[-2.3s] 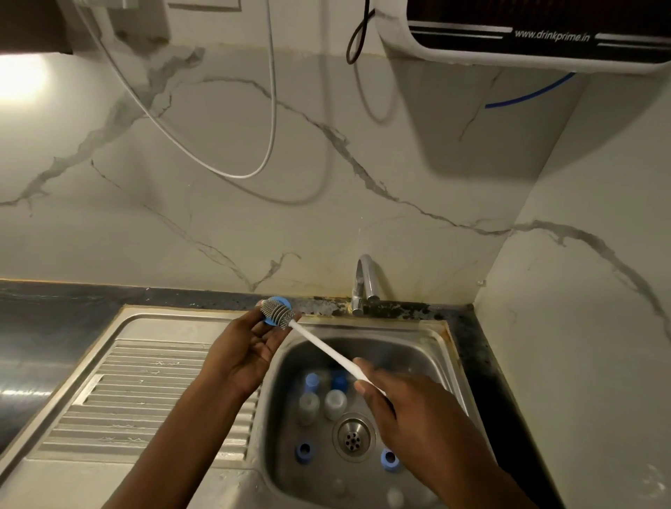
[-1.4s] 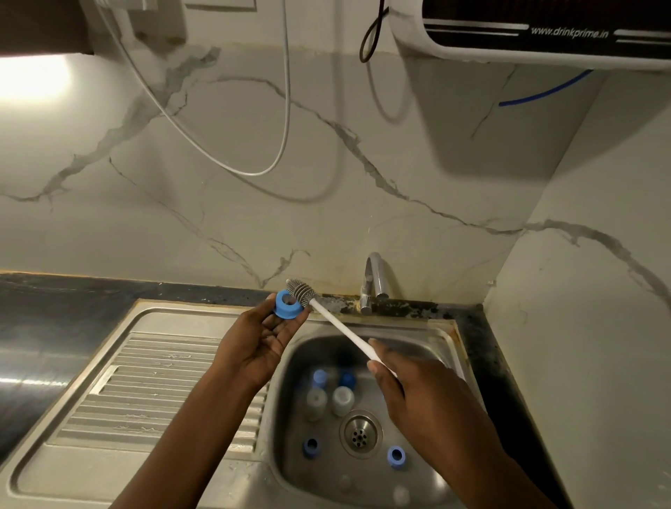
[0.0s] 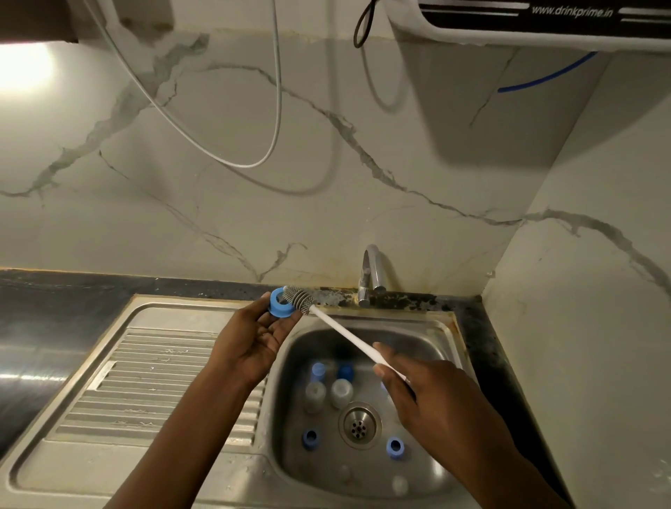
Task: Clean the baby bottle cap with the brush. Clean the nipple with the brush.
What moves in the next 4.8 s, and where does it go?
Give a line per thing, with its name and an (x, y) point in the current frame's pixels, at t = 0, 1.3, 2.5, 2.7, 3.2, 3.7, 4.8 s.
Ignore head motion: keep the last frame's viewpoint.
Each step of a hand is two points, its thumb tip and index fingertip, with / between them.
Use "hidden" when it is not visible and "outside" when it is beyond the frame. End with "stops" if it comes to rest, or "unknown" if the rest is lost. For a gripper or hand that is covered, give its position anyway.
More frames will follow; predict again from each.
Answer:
white bottle brush with grey bristles: (354, 340) (421, 411) (434, 405) (429, 400) (383, 385) (324, 361) (289, 366)
bright blue bottle screw ring: (282, 302) (344, 436) stops
clear silicone nipple: (345, 473) (345, 473) (341, 422) (341, 412) (292, 349) (252, 334) (229, 333)
left hand: (275, 296)/(292, 298) (345, 438)/(345, 427) (342, 440)/(343, 436) (333, 420)/(333, 412) (278, 354)/(286, 344) (251, 320)/(259, 326) (223, 322)/(235, 327)
right hand: (382, 365)/(372, 335) (448, 436)/(434, 411) (460, 426)/(449, 404) (458, 426)/(444, 406) (416, 405)/(400, 384) (359, 386)/(345, 356) (313, 390)/(305, 361)

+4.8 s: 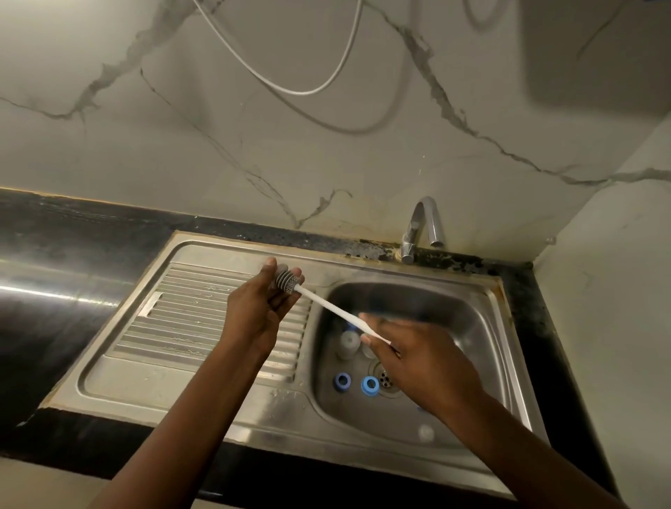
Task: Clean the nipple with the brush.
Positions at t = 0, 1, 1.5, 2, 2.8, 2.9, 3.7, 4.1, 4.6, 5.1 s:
white bottle brush with grey bristles: (344, 314) (359, 317) (369, 303) (356, 331) (387, 286) (379, 280) (362, 294) (360, 295) (357, 289) (359, 287)
clear silicone nipple: (281, 275) (291, 252) (289, 269) (287, 256) (295, 261) (301, 263) (307, 277) (297, 274) (297, 270) (314, 274)
left hand: (275, 264)/(287, 270) (285, 244)/(300, 247) (288, 258)/(296, 262) (282, 246)/(299, 246) (286, 254)/(294, 250) (293, 256)/(301, 253) (310, 282)/(318, 275) (288, 266)/(296, 265) (300, 273)/(307, 266) (303, 263)/(316, 269)
right hand: (369, 341)/(360, 310) (376, 325)/(358, 323) (418, 356)/(386, 301) (370, 343)/(348, 344) (410, 316)/(403, 281) (404, 308)/(397, 273) (391, 325)/(380, 291) (392, 325)/(378, 291) (385, 314)/(373, 283) (380, 306)/(374, 276)

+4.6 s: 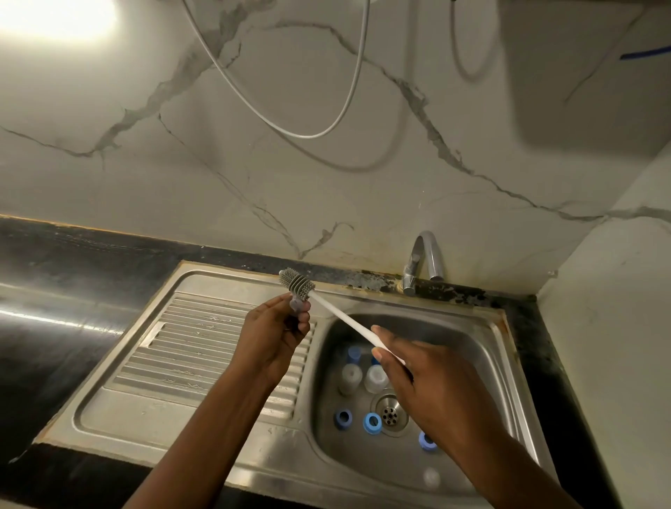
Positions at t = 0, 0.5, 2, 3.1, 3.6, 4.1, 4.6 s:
white bottle brush with grey bristles: (355, 325) (358, 323) (363, 317) (373, 326) (368, 336) (369, 339) (378, 345)
clear silicone nipple: (298, 304) (314, 308) (314, 303) (318, 308) (317, 309) (318, 308) (327, 311)
left hand: (301, 307)/(307, 301) (304, 297)/(316, 303) (307, 302)/(316, 300) (314, 313)/(322, 309) (313, 299)/(321, 303) (313, 306)/(317, 307) (319, 308)/(324, 307)
right hand: (382, 352)/(371, 319) (378, 343)/(373, 312) (380, 340)/(377, 310) (390, 348)/(385, 321) (390, 359)/(382, 331) (393, 365)/(383, 336) (399, 371)/(392, 343)

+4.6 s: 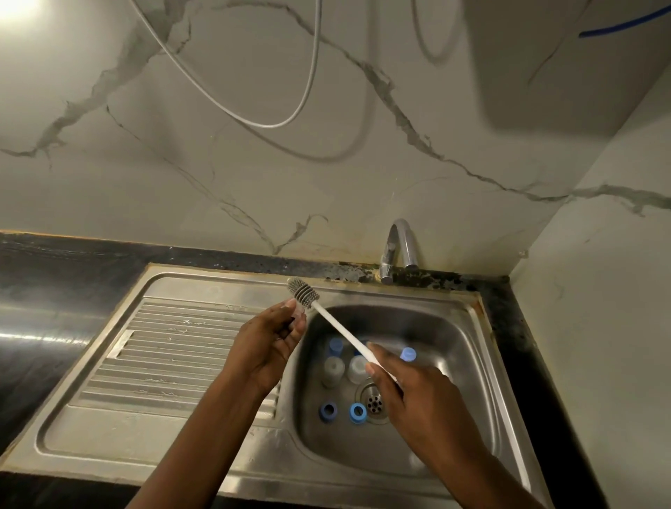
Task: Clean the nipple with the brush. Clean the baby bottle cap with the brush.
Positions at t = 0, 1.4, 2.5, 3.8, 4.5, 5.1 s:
white bottle brush with grey bristles: (353, 340) (457, 391) (498, 389) (377, 355) (334, 323) (333, 316)
clear silicone nipple: (298, 310) hidden (362, 447) stops
periwinkle blue bottle cap: (408, 355) (408, 355) (408, 355) (304, 292) (265, 281) (265, 275)
left hand: (293, 305)/(298, 304) (361, 436)/(369, 430) (407, 365)/(414, 339) (297, 287)/(310, 289) (257, 276)/(274, 275) (257, 272)/(273, 270)
right hand: (375, 365)/(369, 336) (478, 418)/(476, 397) (520, 420)/(514, 400) (404, 388)/(392, 355) (358, 346)/(350, 318) (357, 340)/(349, 315)

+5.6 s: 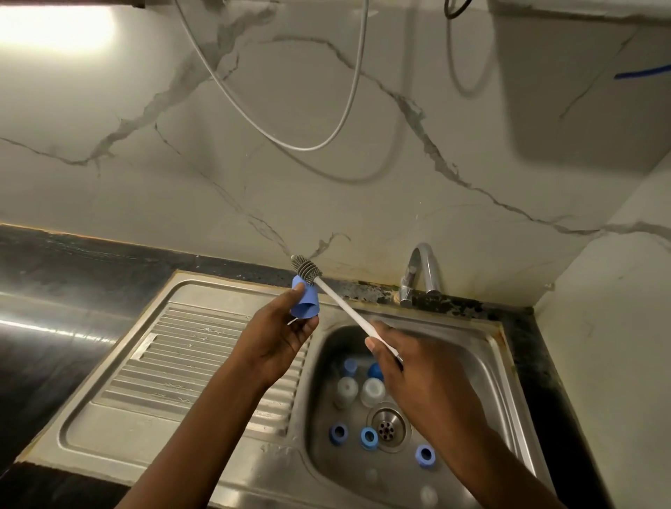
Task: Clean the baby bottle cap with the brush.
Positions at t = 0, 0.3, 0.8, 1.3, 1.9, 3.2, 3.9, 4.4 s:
white bottle brush with grey bristles: (352, 313) (354, 339) (351, 316) (357, 309) (358, 335) (357, 309) (369, 317) (371, 322)
periwinkle blue bottle cap: (304, 298) (286, 288) (294, 288) (301, 286) (288, 284) (308, 294) (313, 299) (296, 292)
left hand: (301, 287)/(307, 293) (281, 284)/(292, 286) (285, 284)/(299, 282) (291, 285)/(310, 283) (283, 281)/(295, 284) (298, 285)/(313, 290) (303, 292)/(319, 294) (292, 280)/(307, 284)
right hand: (372, 339)/(370, 314) (380, 367)/(369, 337) (371, 343)/(366, 326) (376, 337)/(373, 317) (381, 359)/(371, 336) (375, 336)/(372, 316) (387, 342)/(383, 327) (395, 354)/(390, 329)

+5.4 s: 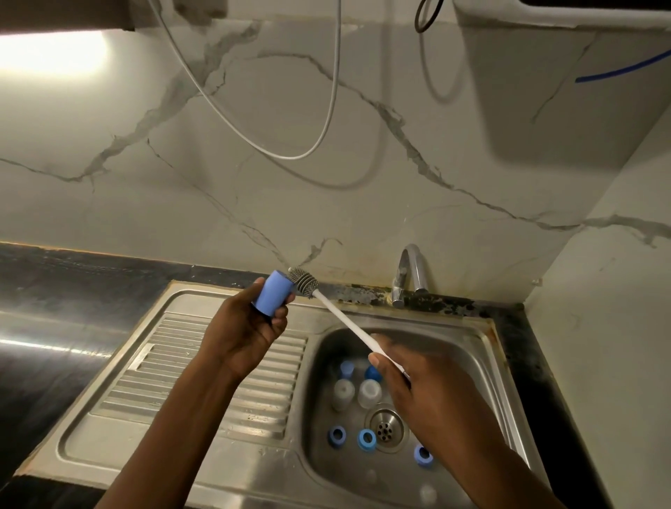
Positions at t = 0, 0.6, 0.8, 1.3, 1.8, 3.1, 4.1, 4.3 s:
white bottle brush with grey bristles: (354, 327) (365, 315) (356, 323) (345, 341) (347, 337) (343, 330) (341, 340) (334, 351)
periwinkle blue bottle cap: (273, 293) (277, 295) (270, 293) (272, 299) (278, 313) (276, 300) (266, 285) (268, 289)
left hand: (268, 284)/(285, 284) (276, 290)/(286, 283) (264, 279)/(276, 280) (275, 288)/(282, 287) (272, 291)/(285, 304) (284, 288)/(266, 289) (264, 270)/(261, 275) (259, 270)/(266, 277)
right hand: (377, 359)/(369, 336) (385, 345)/(382, 329) (378, 353)/(373, 348) (362, 352)/(352, 358) (388, 360)/(360, 318) (363, 348)/(349, 305) (355, 354)/(344, 336) (346, 363)/(333, 347)

